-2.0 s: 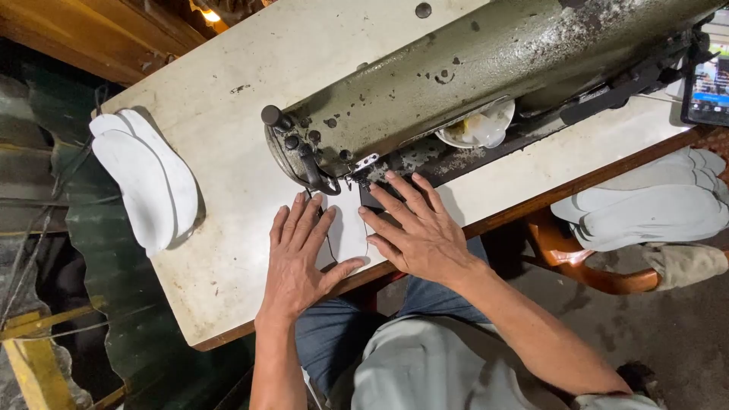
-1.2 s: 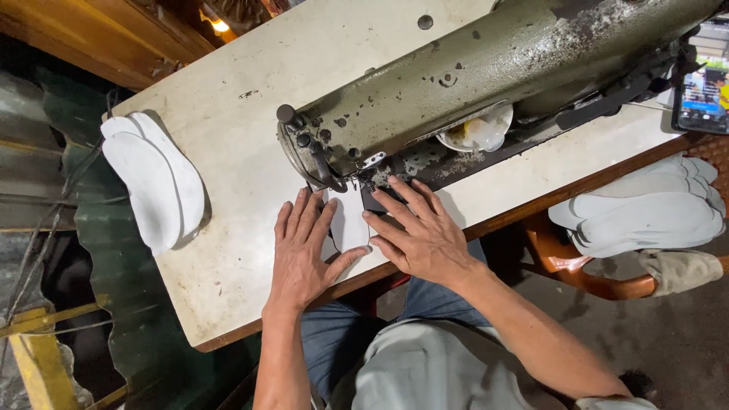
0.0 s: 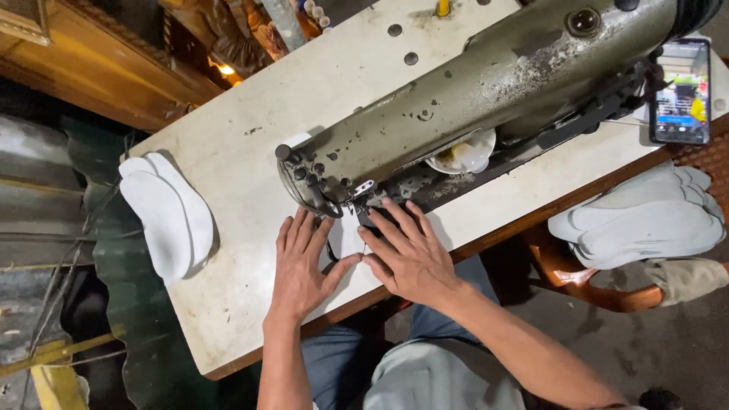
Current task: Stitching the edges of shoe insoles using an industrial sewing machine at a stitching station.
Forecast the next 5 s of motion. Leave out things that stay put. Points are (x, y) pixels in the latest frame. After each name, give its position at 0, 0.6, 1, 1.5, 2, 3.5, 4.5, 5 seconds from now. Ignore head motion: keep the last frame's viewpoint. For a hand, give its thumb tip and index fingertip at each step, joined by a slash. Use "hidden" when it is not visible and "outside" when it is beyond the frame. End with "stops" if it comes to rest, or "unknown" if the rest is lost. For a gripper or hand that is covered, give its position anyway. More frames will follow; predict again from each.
white shoe insole: (331, 202) (324, 197) (320, 193) (316, 187) (312, 178) (283, 226) (352, 272) (360, 258)
left hand: (361, 260)/(334, 219) (353, 253)/(329, 215) (353, 247)/(327, 208) (352, 239)/(327, 195) (350, 229)/(324, 211) (342, 241)/(316, 219) (389, 330)/(359, 285) (398, 322)/(378, 289)
right hand: (364, 259)/(361, 234) (366, 256)/(358, 238) (365, 256)/(357, 233) (363, 256)/(356, 229) (368, 259)/(357, 222) (370, 256)/(353, 224) (403, 286)/(400, 254) (510, 242)/(510, 220)

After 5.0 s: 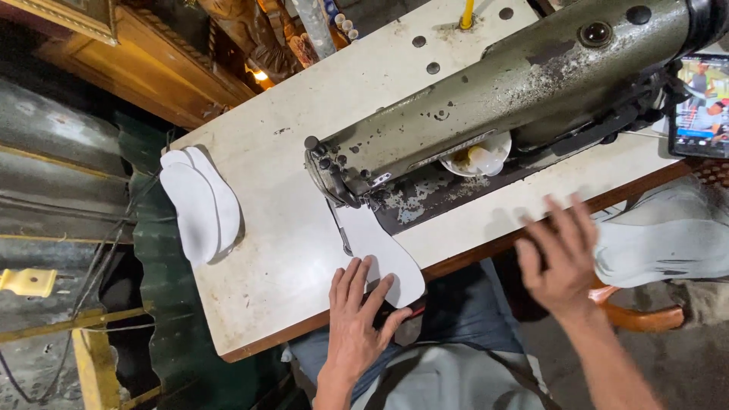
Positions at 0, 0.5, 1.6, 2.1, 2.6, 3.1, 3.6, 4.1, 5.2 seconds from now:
white shoe insole: (376, 247) (374, 239) (371, 226) (366, 224) (363, 222) (364, 218) (363, 213) (360, 209) (354, 190)
left hand: (409, 310)/(392, 277) (404, 296)/(388, 268) (396, 282)/(383, 253) (395, 278)/(382, 248) (390, 274)/(376, 244) (382, 269)/(372, 241) (374, 263)/(359, 225) (366, 257)/(354, 219) (360, 242)/(349, 208)
right hand: (523, 240)/(524, 218) (727, 121)/(721, 135) unknown

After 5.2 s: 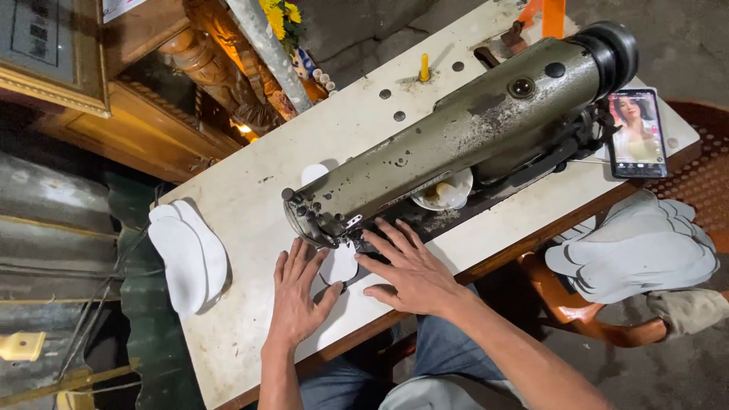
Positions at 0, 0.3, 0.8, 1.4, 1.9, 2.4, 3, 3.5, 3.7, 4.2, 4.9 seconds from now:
white shoe insole: (330, 233) (328, 232) (320, 226) (313, 222) (308, 220) (293, 232) (292, 257) (299, 274) (303, 274) (306, 287) (323, 295)
left hand: (339, 283)/(327, 250) (338, 279)/(325, 249) (339, 274)/(322, 243) (341, 269)/(319, 240) (341, 268)/(315, 242) (334, 269)/(319, 255) (335, 282)/(315, 260) (330, 291)/(312, 267) (327, 293)/(302, 269) (318, 302)/(295, 283) (324, 352)/(301, 335)
right hand: (365, 293)/(355, 257) (364, 294)/(354, 258) (360, 293)/(357, 261) (358, 294)/(356, 258) (348, 288)/(352, 255) (350, 289)/(353, 255) stops

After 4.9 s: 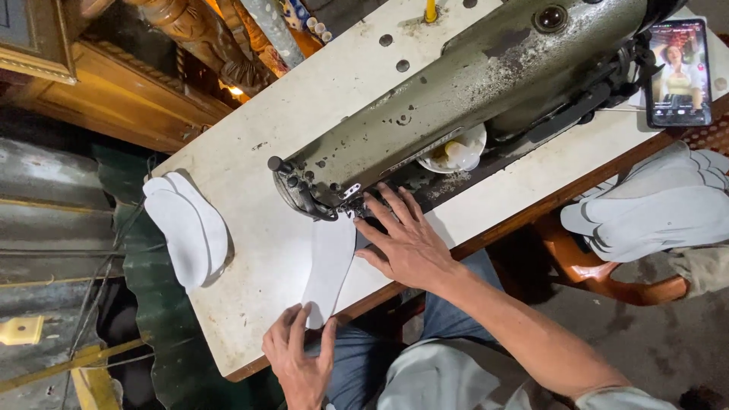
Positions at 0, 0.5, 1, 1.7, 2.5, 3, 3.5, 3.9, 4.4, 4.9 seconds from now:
white shoe insole: (328, 265) (339, 265) (346, 263) (347, 254) (347, 247) (349, 244) (348, 241) (348, 237) (350, 233) (345, 229)
left hand: (332, 321)/(308, 306) (342, 332)/(327, 316) (353, 328)/(342, 314) (356, 318)/(347, 300) (363, 307)/(352, 289) (363, 301)/(354, 283) (370, 291)/(357, 275) (369, 285)/(353, 257) (370, 281)/(352, 246) (367, 276)/(347, 240)
right hand: (358, 254)/(355, 219) (363, 246)/(356, 221) (367, 241)/(359, 223) (371, 241)/(361, 225) (374, 241)/(365, 228) stops

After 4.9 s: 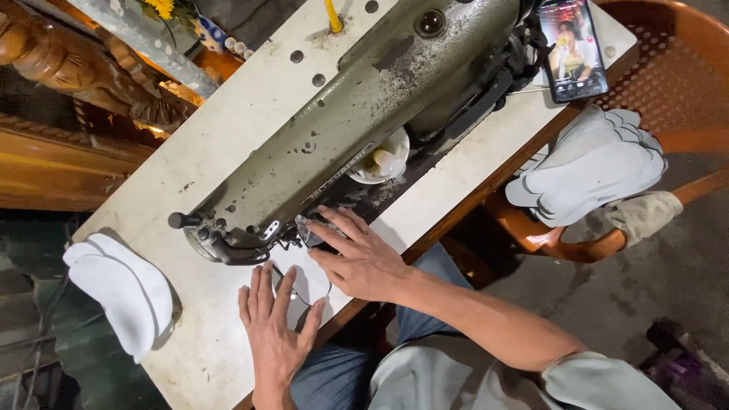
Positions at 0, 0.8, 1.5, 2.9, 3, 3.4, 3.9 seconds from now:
white shoe insole: (288, 260) (288, 253) (283, 250) (259, 231) (258, 230) (250, 228) (245, 223)
left hand: (321, 302)/(293, 270) (317, 294)/(289, 263) (320, 288)/(287, 259) (303, 275)/(275, 246) (302, 274)/(274, 244) (300, 267)/(266, 233) (294, 262)/(265, 237)
right hand: (321, 265)/(312, 254) (322, 268)/(311, 254) (319, 264)/(308, 254) (318, 266)/(309, 255) (318, 266)/(309, 255) (315, 270)/(308, 255) (310, 281)/(302, 251)

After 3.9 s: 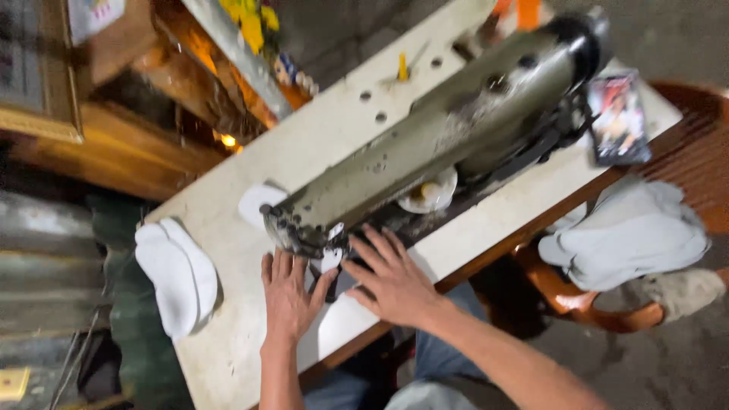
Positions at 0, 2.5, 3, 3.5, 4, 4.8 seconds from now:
white shoe insole: (298, 230) (387, 277) (323, 286) (348, 284) (340, 284) (340, 275)
white shoe insole: (638, 245) (638, 245) (638, 245) (638, 245) (613, 239) (628, 244)
right hand: (347, 291)/(344, 263) (434, 334)/(414, 312) (552, 289)/(553, 275) (592, 280)/(596, 245) (602, 263)/(594, 247) (610, 266)/(583, 244)

